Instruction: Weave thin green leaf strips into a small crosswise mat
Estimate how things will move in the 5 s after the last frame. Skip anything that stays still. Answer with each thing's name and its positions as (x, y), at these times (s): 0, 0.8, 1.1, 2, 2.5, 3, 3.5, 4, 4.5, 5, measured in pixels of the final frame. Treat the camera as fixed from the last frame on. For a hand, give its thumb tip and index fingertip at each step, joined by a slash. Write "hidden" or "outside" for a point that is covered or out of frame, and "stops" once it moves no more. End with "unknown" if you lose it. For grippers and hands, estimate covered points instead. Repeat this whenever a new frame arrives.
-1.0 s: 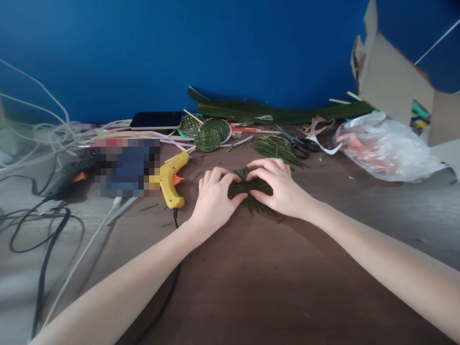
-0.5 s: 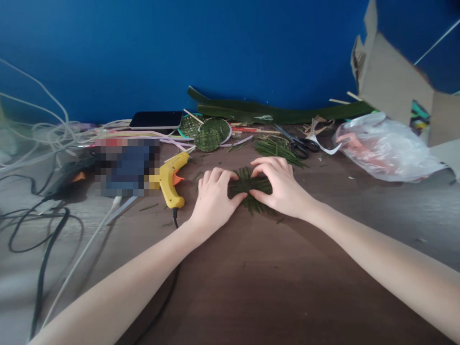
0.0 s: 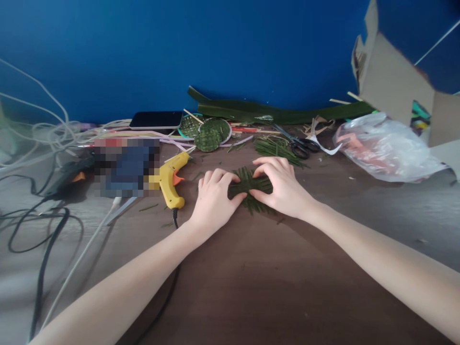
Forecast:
left hand: (241, 194)/(237, 185) (226, 189)/(240, 188) (233, 187)/(239, 188) (241, 191)/(244, 186) stops
right hand: (253, 190)/(256, 182) (264, 176)/(261, 178) (257, 181)/(256, 185) (256, 188)/(255, 186) stops

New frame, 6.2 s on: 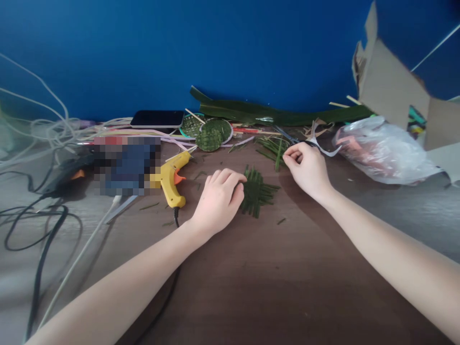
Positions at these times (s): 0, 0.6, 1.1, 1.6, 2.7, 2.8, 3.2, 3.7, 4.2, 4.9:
small woven green leaf mat: (254, 192) (253, 193) (252, 194) (251, 194) (251, 198) (251, 198) (251, 198) (251, 199) stops
thin green leaf strip: (285, 151) (288, 139) (276, 135) (256, 153) (250, 158) (250, 158) (253, 164) (251, 173) (248, 177) (244, 181)
left hand: (238, 185)/(244, 185) (241, 199)/(241, 191) (241, 192)/(236, 186) (239, 185)/(236, 170) (237, 190)/(237, 172) (237, 190)/(237, 173) (235, 189)/(234, 174) (234, 184)/(235, 175) stops
right hand: (287, 158)/(286, 159) (299, 148)/(296, 144) (287, 149)/(285, 144) (272, 160)/(264, 159) (266, 164)/(261, 164) (266, 164)/(261, 163) (265, 167)/(259, 167) (263, 172)/(255, 174) (262, 177)/(254, 180) (254, 185)/(248, 186)

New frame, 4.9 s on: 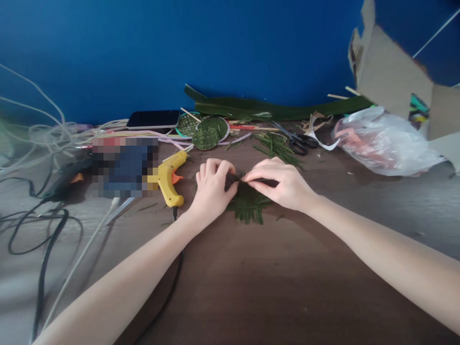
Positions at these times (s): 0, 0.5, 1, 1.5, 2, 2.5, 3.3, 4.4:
left hand: (231, 184)/(231, 176) (231, 183)/(231, 177) (230, 188)/(231, 174) (232, 188)/(238, 169) (233, 188)/(242, 181) (230, 185)/(237, 176) (242, 186)/(239, 186) (242, 181)/(238, 187)
right hand: (250, 182)/(245, 184) (252, 180)/(239, 180) (257, 183)/(248, 186) (257, 183)/(250, 189) (259, 185)/(251, 191) (258, 186)/(252, 192) (249, 180)/(244, 182) (254, 181)/(239, 186)

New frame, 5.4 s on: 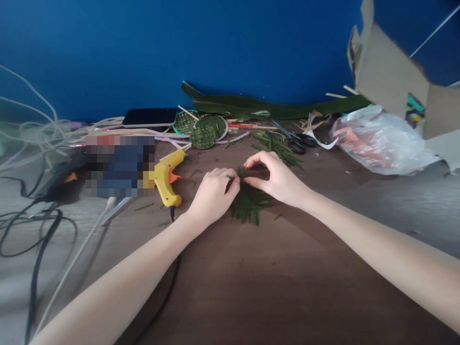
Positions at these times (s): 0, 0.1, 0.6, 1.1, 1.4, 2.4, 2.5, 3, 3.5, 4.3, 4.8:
left hand: (234, 180)/(237, 187) (234, 180)/(236, 186) (234, 180)/(237, 186) (234, 179)/(237, 187) (235, 178)/(237, 187) (235, 178)/(237, 187) (235, 178)/(237, 186) (236, 189)/(238, 187) stops
right hand: (247, 181)/(249, 171) (248, 183)/(249, 172) (249, 185)/(249, 172) (251, 183)/(249, 171) (250, 181)/(247, 172) (247, 181)/(247, 175) (247, 181)/(247, 171) (247, 180)/(245, 177) (252, 182)/(255, 184) (252, 175)/(265, 177) (252, 178)/(266, 179)

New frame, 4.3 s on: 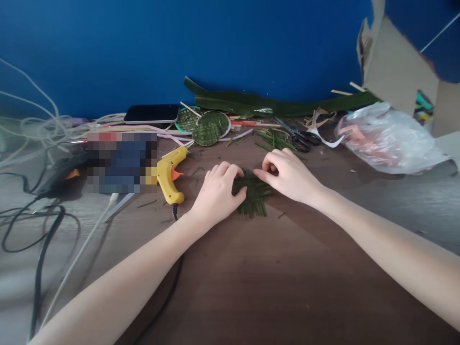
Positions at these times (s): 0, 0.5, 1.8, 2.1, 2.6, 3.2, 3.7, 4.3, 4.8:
left hand: (241, 187)/(241, 179) (241, 188)/(242, 182) (243, 178)/(241, 184) (242, 175)/(242, 182) (237, 174)/(241, 183) (236, 174)/(240, 183) (236, 174)/(240, 184) (235, 174)/(237, 186) (236, 173)/(236, 187)
right hand: (255, 172)/(268, 175) (255, 176)/(269, 177) (242, 175)/(248, 181) (255, 167)/(255, 170) (251, 181)/(247, 172) (253, 182)/(248, 171) (252, 183)/(245, 175) (257, 178)/(245, 177) (259, 176)/(245, 180)

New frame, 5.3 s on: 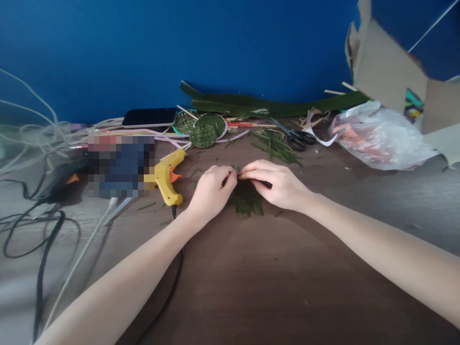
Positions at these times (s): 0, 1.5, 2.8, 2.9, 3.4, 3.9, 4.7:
left hand: (232, 174)/(235, 187) (235, 186)/(241, 180) (238, 188)/(244, 180) (238, 188)/(243, 180) (238, 187)/(245, 182) (237, 188)/(243, 182) (239, 186)/(249, 181)
right hand: (255, 178)/(239, 183) (255, 174)/(252, 173) (259, 177)/(252, 178) (259, 175)/(252, 173) (264, 173)/(252, 169) (253, 172)/(263, 175) (256, 159)/(253, 167)

